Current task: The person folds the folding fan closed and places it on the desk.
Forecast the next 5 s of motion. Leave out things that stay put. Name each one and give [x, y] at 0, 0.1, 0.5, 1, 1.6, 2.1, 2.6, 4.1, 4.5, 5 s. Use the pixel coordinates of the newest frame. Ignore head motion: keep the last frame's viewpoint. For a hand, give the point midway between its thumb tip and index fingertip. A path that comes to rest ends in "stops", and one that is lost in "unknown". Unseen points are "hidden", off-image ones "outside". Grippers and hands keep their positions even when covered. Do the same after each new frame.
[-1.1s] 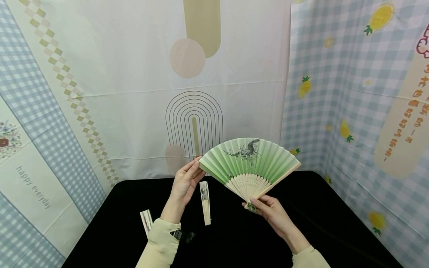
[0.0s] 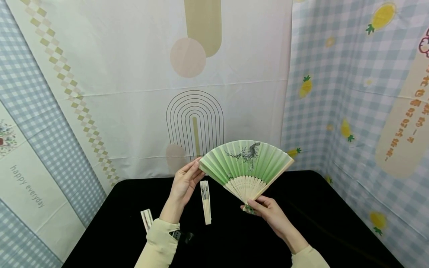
green folding fan with bamboo ribs: [247, 170] [247, 171] [245, 172] [244, 173] [243, 175] [242, 175] [241, 177] [236, 181] stops
right hand: [248, 201] [248, 201] [246, 202] [246, 204] [244, 206] [244, 206] [243, 207] [238, 210] [238, 211] [237, 213]

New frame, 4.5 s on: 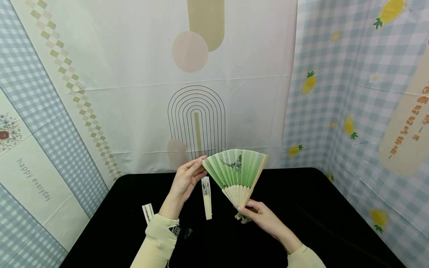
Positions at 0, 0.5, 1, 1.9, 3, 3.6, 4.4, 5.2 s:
green folding fan with bamboo ribs: [237, 178] [235, 180] [233, 182] [229, 185] [225, 189] [225, 192] [223, 197] [235, 190]
left hand: [205, 158] [206, 159] [207, 159] [210, 161] [212, 163] [212, 165] [213, 166] [230, 162]
right hand: [239, 208] [237, 210] [235, 209] [232, 214] [231, 211] [229, 213] [227, 215] [235, 208]

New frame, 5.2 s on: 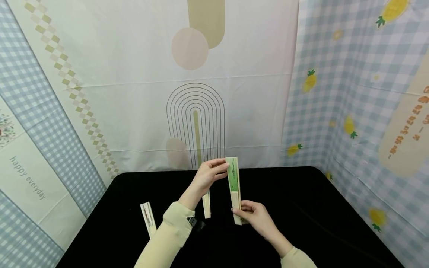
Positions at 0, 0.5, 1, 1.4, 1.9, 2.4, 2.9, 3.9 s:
green folding fan with bamboo ribs: [235, 189] [246, 187] [250, 193] [250, 198] [249, 202] [249, 205] stops
left hand: [230, 161] [246, 162] [252, 175] [251, 182] [250, 187] [248, 190] [250, 192] [249, 195]
right hand: [235, 207] [242, 202] [247, 207] [248, 211] [249, 214] [251, 213] stops

